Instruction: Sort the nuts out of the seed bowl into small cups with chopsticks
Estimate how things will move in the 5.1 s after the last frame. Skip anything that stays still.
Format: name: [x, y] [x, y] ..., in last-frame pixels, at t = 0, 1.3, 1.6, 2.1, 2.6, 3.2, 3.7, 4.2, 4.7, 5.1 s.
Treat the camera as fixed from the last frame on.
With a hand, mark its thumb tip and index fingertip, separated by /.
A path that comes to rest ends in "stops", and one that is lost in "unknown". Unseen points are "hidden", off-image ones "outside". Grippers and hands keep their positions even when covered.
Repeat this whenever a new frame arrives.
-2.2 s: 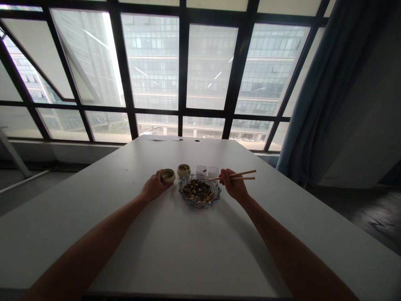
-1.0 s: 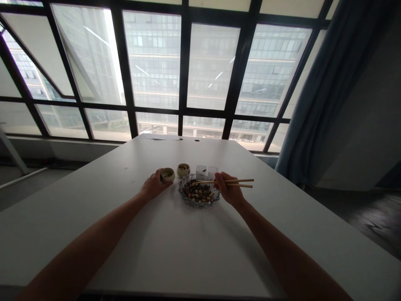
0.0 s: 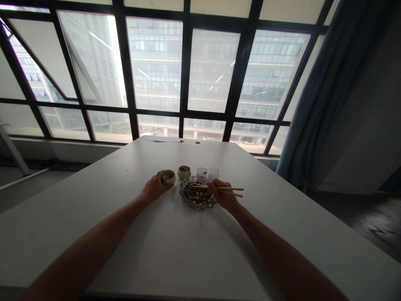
pair of wooden chopsticks: [218, 189] [233, 184] [230, 184] [231, 182] [199, 182] [227, 184] [230, 186] [227, 187] stops
left hand: [172, 184]/[164, 171] [171, 184]/[164, 171] [172, 184]/[165, 171] [173, 188]/[169, 173] [175, 191]/[173, 175] [175, 187]/[170, 174] stops
right hand: [207, 183]/[211, 192] [224, 172]/[221, 182] [223, 173]/[219, 183] [226, 171]/[220, 180] [192, 176]/[194, 185] [219, 174]/[217, 187] [215, 180]/[219, 192] [214, 183]/[220, 194] stops

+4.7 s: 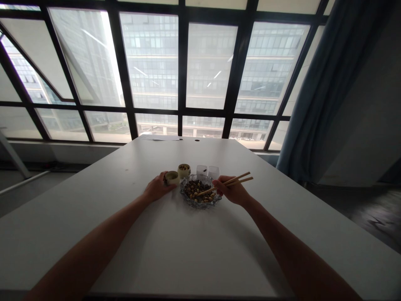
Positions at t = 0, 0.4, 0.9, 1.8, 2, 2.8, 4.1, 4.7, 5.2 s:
pair of wooden chopsticks: [225, 185] [225, 185] [229, 183] [228, 184] [229, 184] [229, 183] [225, 175] [211, 164] [219, 182]
right hand: [212, 182]/[218, 191] [212, 182]/[218, 191] [218, 176]/[221, 188] [216, 177]/[220, 189] [216, 177]/[220, 189] [218, 176]/[221, 188] [221, 163]/[216, 176] [202, 156]/[200, 168] [209, 177]/[211, 185]

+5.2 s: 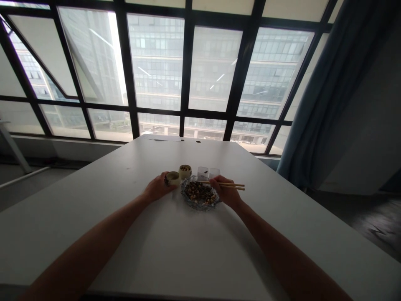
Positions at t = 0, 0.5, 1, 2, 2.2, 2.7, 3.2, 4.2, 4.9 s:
pair of wooden chopsticks: [221, 184] [232, 180] [219, 185] [234, 182] [234, 177] [233, 175] [222, 184] [226, 184] [226, 184]
right hand: [211, 179]/[213, 186] [220, 173]/[218, 185] [208, 179]/[211, 188] [226, 171]/[221, 181] [226, 168]/[223, 175] [226, 166]/[222, 174] [211, 180]/[214, 189] [216, 177]/[219, 187] [214, 178]/[215, 188]

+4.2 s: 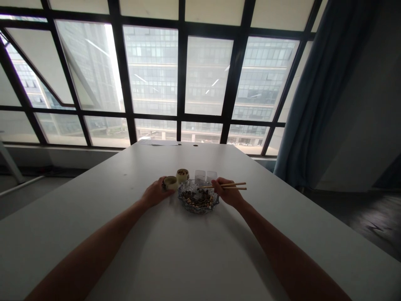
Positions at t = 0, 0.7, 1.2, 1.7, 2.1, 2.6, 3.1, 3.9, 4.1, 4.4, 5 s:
pair of wooden chopsticks: [222, 186] [222, 187] [229, 185] [228, 186] [227, 185] [226, 185] [226, 186] [227, 184] [230, 184] [231, 183] [226, 186]
right hand: [212, 180]/[215, 190] [210, 181]/[211, 191] [216, 179]/[220, 191] [215, 179]/[217, 191] [215, 179]/[217, 189] [215, 179]/[216, 189] [214, 178]/[216, 189] [215, 177]/[217, 189] [217, 176]/[219, 188] [219, 174]/[220, 188] [215, 178]/[216, 191]

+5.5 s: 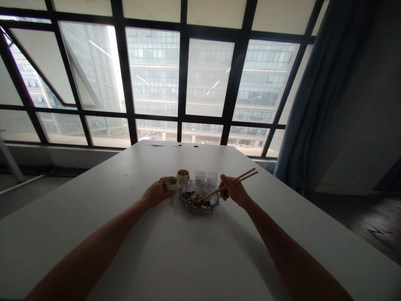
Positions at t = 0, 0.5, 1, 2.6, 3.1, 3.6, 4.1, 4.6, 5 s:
pair of wooden chopsticks: [229, 186] [230, 184] [229, 186] [238, 194] [235, 193] [221, 194] [221, 190] [225, 184] [224, 184]
right hand: [220, 175]/[220, 189] [221, 175]/[222, 189] [219, 177]/[221, 190] [222, 181]/[224, 190] [221, 182]/[221, 190] [210, 186]/[212, 191] [210, 183]/[211, 189] [216, 176]/[216, 181] [215, 176]/[215, 181]

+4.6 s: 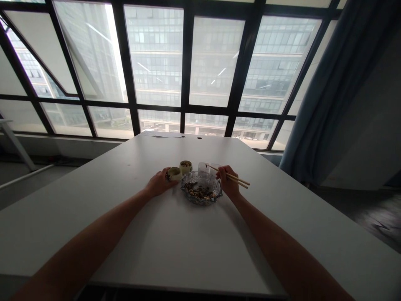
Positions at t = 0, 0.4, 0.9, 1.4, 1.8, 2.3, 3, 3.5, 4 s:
pair of wooden chopsticks: [229, 176] [228, 175] [229, 174] [225, 181] [225, 181] [226, 181] [231, 176] [213, 156] [199, 154]
right hand: [220, 167]/[220, 173] [219, 167]/[218, 172] [220, 166]/[220, 171] [213, 176]/[214, 185] [213, 176]/[214, 186] [212, 175]/[214, 184] [221, 168]/[222, 180] [203, 150]/[207, 162] [190, 157]/[196, 164]

